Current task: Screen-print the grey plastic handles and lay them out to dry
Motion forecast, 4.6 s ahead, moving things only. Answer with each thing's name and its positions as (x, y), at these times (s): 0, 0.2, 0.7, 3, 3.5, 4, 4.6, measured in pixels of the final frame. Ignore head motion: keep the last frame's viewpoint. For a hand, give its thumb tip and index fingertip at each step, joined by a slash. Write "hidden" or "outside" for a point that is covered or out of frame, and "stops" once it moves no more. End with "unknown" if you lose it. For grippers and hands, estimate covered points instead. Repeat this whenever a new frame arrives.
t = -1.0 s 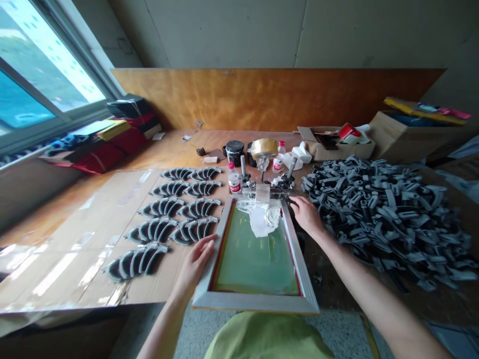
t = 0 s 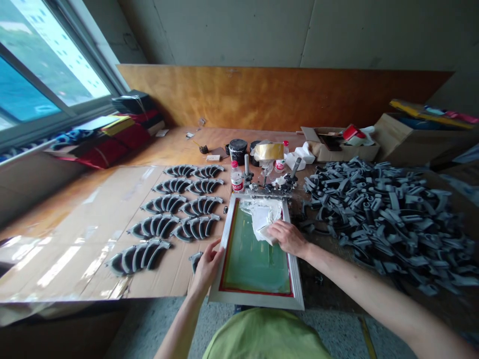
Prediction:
screen-printing frame with green mesh: (257, 249) (258, 250) (265, 187) (260, 236) (257, 248) (258, 248) (259, 252)
small wooden squeegee: (271, 233) (267, 205) hidden (265, 187) (267, 205) (271, 219) (266, 192)
grey plastic handle: hidden hidden (272, 228) hidden (190, 268) stops
left hand: (223, 247)/(221, 241) (222, 245)/(220, 238) (206, 182)/(216, 188) (206, 224)/(213, 224) (224, 253)/(222, 245) (224, 252)/(223, 248) (216, 244)/(217, 236)
right hand: (276, 230)/(268, 234) (267, 213)/(262, 205) (283, 220)/(282, 216) (292, 220)/(286, 219) (269, 210)/(265, 209) (275, 223)/(270, 227) (269, 197)/(263, 181)

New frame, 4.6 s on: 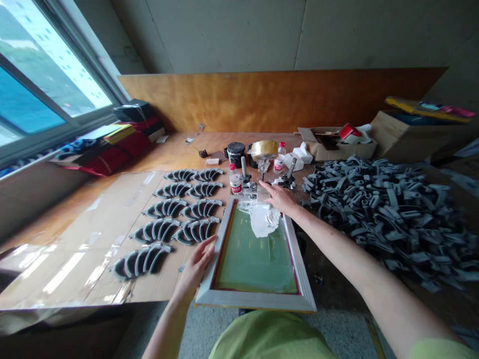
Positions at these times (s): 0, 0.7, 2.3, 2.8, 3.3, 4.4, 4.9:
screen-printing frame with green mesh: (257, 252) (254, 184) hidden (257, 244) (259, 231) (256, 248) (255, 249)
small wooden squeegee: (263, 192) hidden (264, 187) (264, 187) (264, 187) (268, 232) (270, 229)
grey plastic handle: hidden (271, 224) hidden hidden hidden (183, 277) (183, 277)
left hand: (215, 246)/(216, 238) (241, 229)/(247, 234) unknown
right hand: (267, 198)/(261, 183) (273, 234)/(272, 232) (285, 226)/(277, 223) (303, 205)/(297, 205) unknown

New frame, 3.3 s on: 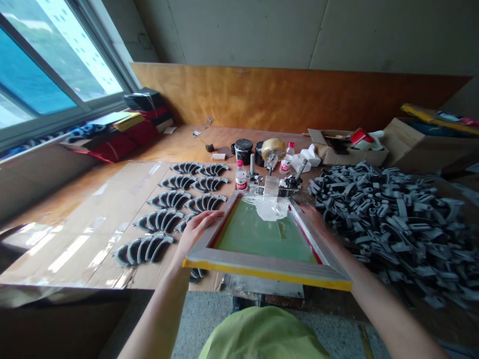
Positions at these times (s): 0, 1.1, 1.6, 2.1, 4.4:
screen-printing frame with green mesh: (266, 231) (259, 248) (259, 249) (268, 218) (255, 181)
small wooden squeegee: (272, 186) (273, 233) (274, 230) (272, 183) (272, 183)
left hand: (218, 215)/(223, 217) (226, 247)/(222, 238) (226, 246)/(222, 238) (206, 202)/(220, 204) (258, 249)/(257, 253)

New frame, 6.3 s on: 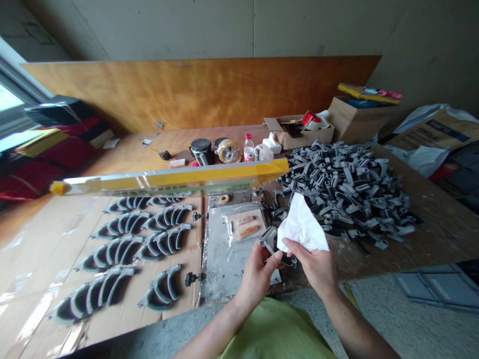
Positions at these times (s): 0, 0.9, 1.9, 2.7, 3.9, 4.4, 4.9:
white tissue: (301, 227) (299, 219) (291, 225) (278, 227) (296, 207) (289, 214) (287, 225)
grey plastic handle: (271, 245) (276, 248) (275, 242) (274, 248) (283, 258) (277, 248) (271, 238)
left hand: (280, 252)/(276, 247) (291, 256)/(286, 248) (286, 250)/(281, 245) (286, 253)/(281, 251) (286, 259)/(287, 257) (280, 249)/(282, 248) (279, 240)/(275, 239)
right hand: (285, 239)/(288, 238) (282, 227)/(286, 227) (288, 237)/(288, 229) (276, 233)/(283, 240) (298, 219)/(298, 220) (291, 222)/(291, 219) (296, 230)/(286, 224)

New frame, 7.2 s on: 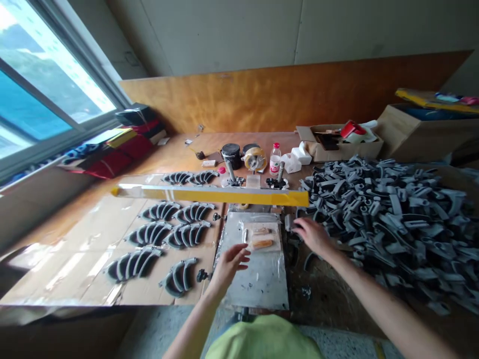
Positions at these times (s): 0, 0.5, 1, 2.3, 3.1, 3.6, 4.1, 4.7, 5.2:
screen-printing frame with green mesh: (225, 198) (225, 198) (226, 249) (237, 259) (238, 259) (233, 264) (239, 196) (258, 188) (258, 188)
small wooden squeegee: (253, 182) (253, 182) (253, 182) (255, 218) (251, 234) (255, 199) hidden hidden hidden
grey plastic handle: (293, 224) (253, 236) hidden hidden hidden hidden (255, 237) (257, 274) (257, 276)
left hand: (248, 248)/(248, 246) (174, 215)/(178, 210) (178, 229)/(193, 232) (206, 261)/(209, 247) (205, 261)/(207, 247) (193, 257)/(202, 247) (164, 193)/(183, 197) (240, 260)/(242, 259) (267, 269)/(269, 266)
right hand: (297, 226)/(294, 224) (254, 240)/(252, 236) unknown

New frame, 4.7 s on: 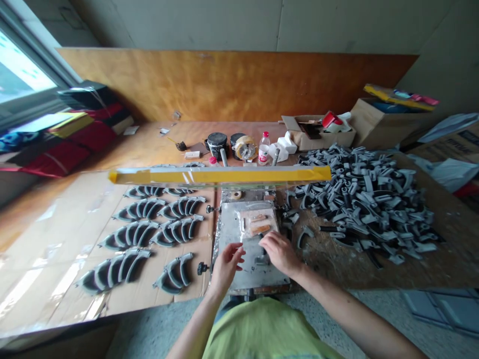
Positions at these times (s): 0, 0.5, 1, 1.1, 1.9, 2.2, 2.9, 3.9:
screen-printing frame with green mesh: (232, 181) (232, 181) (232, 181) (232, 181) (232, 181) (232, 181) (243, 245) (244, 245)
small wooden squeegee: hidden hidden hidden hidden hidden hidden (251, 185) (254, 214)
grey plastic handle: (263, 255) (260, 259) (163, 286) (146, 301) (160, 281) (160, 278) (146, 284) (146, 284)
grey plastic handle: (304, 235) (302, 240) (306, 230) (298, 226) (260, 224) (251, 224) hidden hidden
left hand: (243, 246)/(244, 245) (268, 251)/(269, 249) (176, 272)/(174, 279) (153, 294)/(151, 306) (168, 283)/(165, 288) (161, 271)/(161, 274) (184, 239)/(197, 235) (208, 252)/(207, 245)
right hand: (262, 243)/(260, 249) (302, 235)/(300, 234) (302, 233)/(307, 227) (295, 230)/(301, 222) (267, 227)/(258, 224) (263, 224)/(252, 224) (277, 202)/(273, 197) (255, 219)/(251, 223)

